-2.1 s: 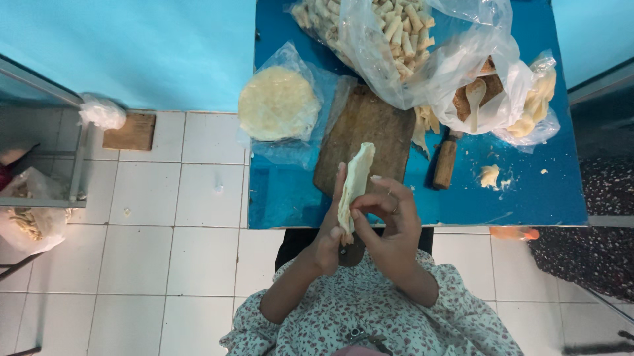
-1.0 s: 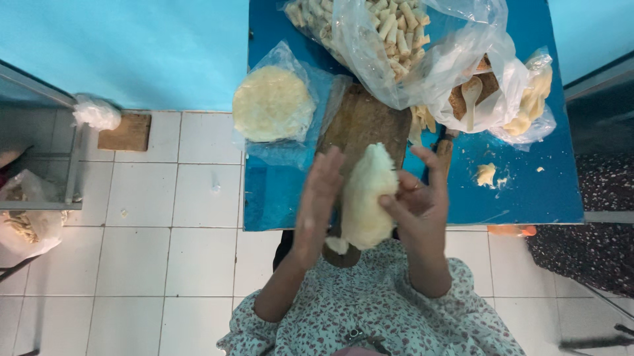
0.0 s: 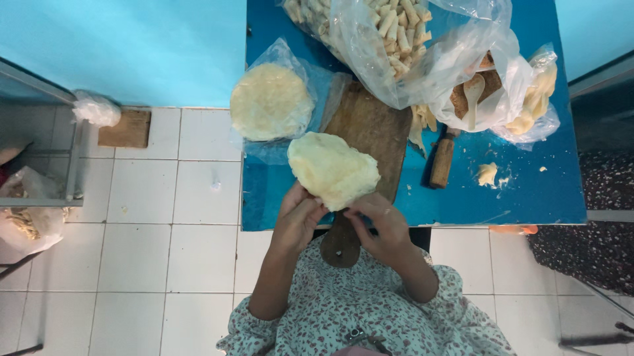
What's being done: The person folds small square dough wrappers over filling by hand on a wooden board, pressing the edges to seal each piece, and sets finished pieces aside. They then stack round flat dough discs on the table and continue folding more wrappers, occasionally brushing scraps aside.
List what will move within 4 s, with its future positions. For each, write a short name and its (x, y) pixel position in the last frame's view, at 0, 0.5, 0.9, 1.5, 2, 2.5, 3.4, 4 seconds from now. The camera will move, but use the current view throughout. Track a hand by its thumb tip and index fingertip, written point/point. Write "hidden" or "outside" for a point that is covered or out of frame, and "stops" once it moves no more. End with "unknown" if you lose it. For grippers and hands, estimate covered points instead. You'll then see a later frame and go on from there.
stack of round dough wrappers: (334, 170) (343, 161) (346, 159) (346, 160) (365, 172) (371, 173) (363, 185) (335, 182)
left hand: (317, 199)/(320, 171) (346, 200)/(346, 184) (350, 197)/(347, 181) (352, 188)/(348, 186) (352, 183)/(346, 184) (366, 185)/(361, 174) (338, 178)/(330, 182) (320, 169)/(319, 173)
right hand: (345, 214)/(355, 201) (350, 204)/(371, 186) (370, 195)/(391, 168) (370, 185)/(396, 151) (384, 176)/(412, 147) (374, 202)/(397, 157) (388, 185)/(434, 145) (395, 176)/(441, 138)

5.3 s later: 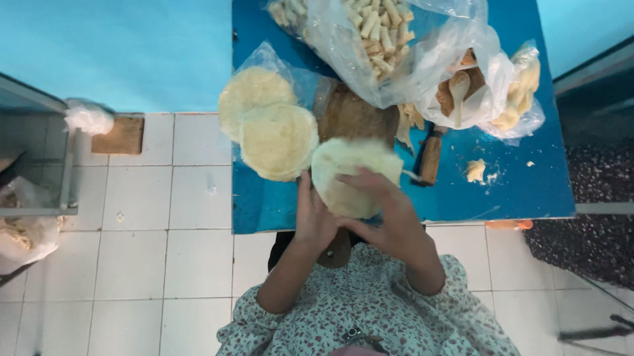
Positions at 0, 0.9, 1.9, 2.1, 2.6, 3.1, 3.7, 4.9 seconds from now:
smooth round dough wrapper: (355, 175) (365, 186) (361, 176) (364, 179) (386, 197) (414, 193) (494, 207) (390, 209)
thin lacy dough wrapper: hidden hidden hidden hidden (329, 192) (329, 183) (356, 174) (355, 158)
left hand: (302, 176)/(335, 162) (316, 171)/(308, 141) (330, 181)/(330, 182) (313, 172)/(320, 177) (290, 163)/(297, 164) (276, 157)/(285, 158) (336, 153)/(340, 152) (381, 216)/(379, 209)
right hand: (343, 226)/(352, 183) (376, 182)/(399, 149) (390, 190)/(416, 159) (398, 188)/(418, 158) (430, 189)/(447, 163) (464, 192)/(481, 167) (531, 219)/(556, 195) (383, 223)/(426, 180)

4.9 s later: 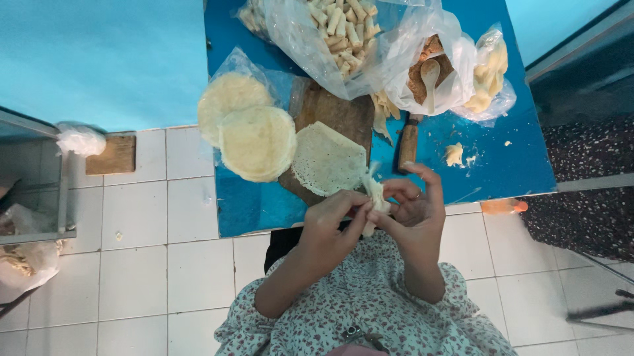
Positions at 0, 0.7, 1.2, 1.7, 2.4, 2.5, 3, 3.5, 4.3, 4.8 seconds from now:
smooth round dough wrapper: (375, 200) (364, 197) (362, 196) (356, 196) (380, 194) (381, 195) (398, 195) (412, 191) (366, 216) (339, 172)
torn dough wrapper: hidden hidden hidden (316, 185) (313, 185) (310, 184) (303, 177) (290, 164) (240, 185) (240, 185)
left hand: (367, 207)/(365, 201) (365, 203)/(359, 188) (357, 201)/(354, 193) (302, 180)/(298, 175) (275, 167)/(273, 162) (271, 167)/(270, 160) (252, 156)/(251, 152) (226, 141)/(224, 140) (362, 216)/(365, 196) (329, 153)/(322, 144)
right hand: (371, 214)/(408, 168) (371, 206)/(400, 166) (367, 208)/(388, 163) (389, 202)/(420, 174) (420, 199)/(447, 169) (422, 199)/(451, 169) (435, 198)/(463, 164) (459, 198)/(485, 167) (395, 225)/(392, 187) (384, 166)/(382, 137)

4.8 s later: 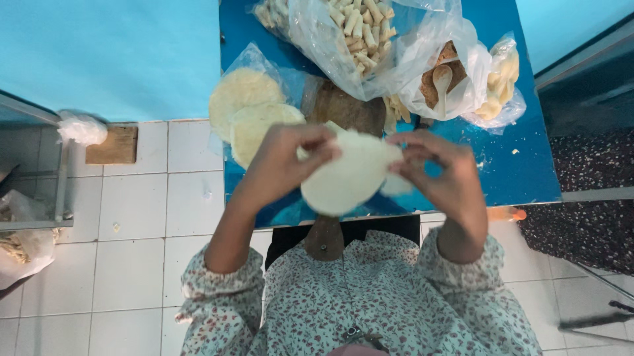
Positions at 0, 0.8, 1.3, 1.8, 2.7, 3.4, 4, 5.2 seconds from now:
stack of round dough wrappers: (260, 129) (260, 129) (260, 129) (260, 129) (260, 129) (260, 129) (260, 129) (273, 138)
smooth round dough wrapper: (347, 172) (335, 154) (334, 148) (333, 145) (348, 117) (343, 150) (343, 146) (339, 145)
left hand: (339, 153)/(332, 144) (303, 185)/(306, 156) (293, 182)/(291, 161) (336, 176)/(334, 167) (322, 133)/(325, 124) (339, 185)/(342, 163) (374, 187)/(370, 146) (268, 133)/(246, 117)
right hand: (391, 169)/(392, 140) (347, 206)/(352, 176) (346, 177)/(340, 158) (351, 180)/(341, 148) (391, 132)/(391, 109) (390, 154)/(402, 135) (380, 148)/(393, 115) (380, 159)/(387, 141)

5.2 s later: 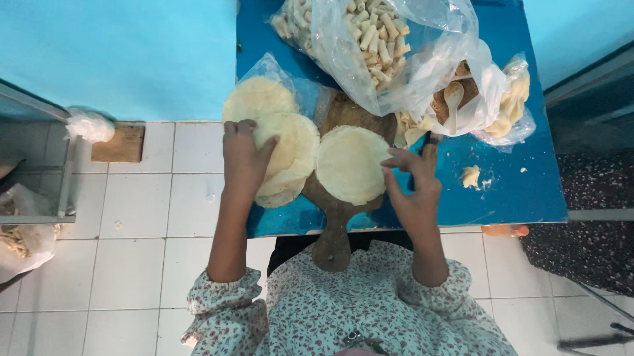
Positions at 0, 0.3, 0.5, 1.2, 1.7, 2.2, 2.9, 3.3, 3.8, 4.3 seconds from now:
stack of round dough wrappers: (285, 147) (285, 146) (281, 121) (337, 196) (333, 195) (340, 205) (350, 215) (368, 221) (397, 226) (423, 235)
thin round dough wrapper: hidden hidden hidden hidden hidden hidden hidden (338, 211) (332, 212) (283, 202)
left hand: (276, 139)/(256, 123) (274, 138)/(257, 114) (282, 127)/(269, 98) (332, 195)/(323, 176) (337, 220)/(332, 210) (329, 204)/(324, 196) (352, 222)/(343, 221) (322, 201)/(316, 207) (300, 197)/(294, 197) (269, 200)/(259, 205)
right hand: (388, 171)/(395, 153) (370, 172)/(374, 156) (360, 170)/(368, 147) (354, 193)/(378, 152) (350, 214)/(381, 162) (354, 219)/(377, 173) (361, 221)/(382, 179) (387, 225)/(416, 189) (429, 237)/(456, 194) (460, 248)/(508, 212)

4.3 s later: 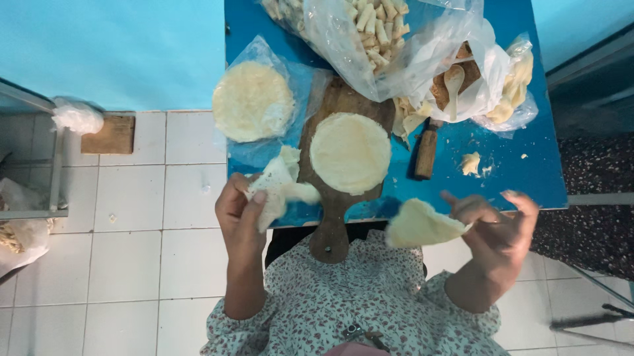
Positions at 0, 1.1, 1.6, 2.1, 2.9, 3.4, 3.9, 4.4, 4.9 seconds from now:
stack of round dough wrappers: (423, 225) (445, 172) (445, 172) (426, 180) (404, 200) (401, 198) (401, 201) (395, 200) (399, 193)
thin round dough wrapper: (279, 194) (381, 129) (349, 150) stops
left hand: (264, 192)/(254, 197) (340, 143)/(338, 139) (318, 181)/(324, 172) (341, 189)/(341, 170) (374, 206)/(383, 203) (377, 213)/(381, 212) (388, 220)/(381, 209) (380, 214)/(380, 215) (387, 220)/(380, 210)
right hand: (459, 236)/(508, 199) (425, 132)/(454, 90) (381, 175)/(370, 149) (420, 169)/(433, 131) (392, 223)/(425, 198) (393, 218)/(420, 194) (397, 214)/(423, 188) (384, 222)/(415, 187) (394, 214)/(417, 188)

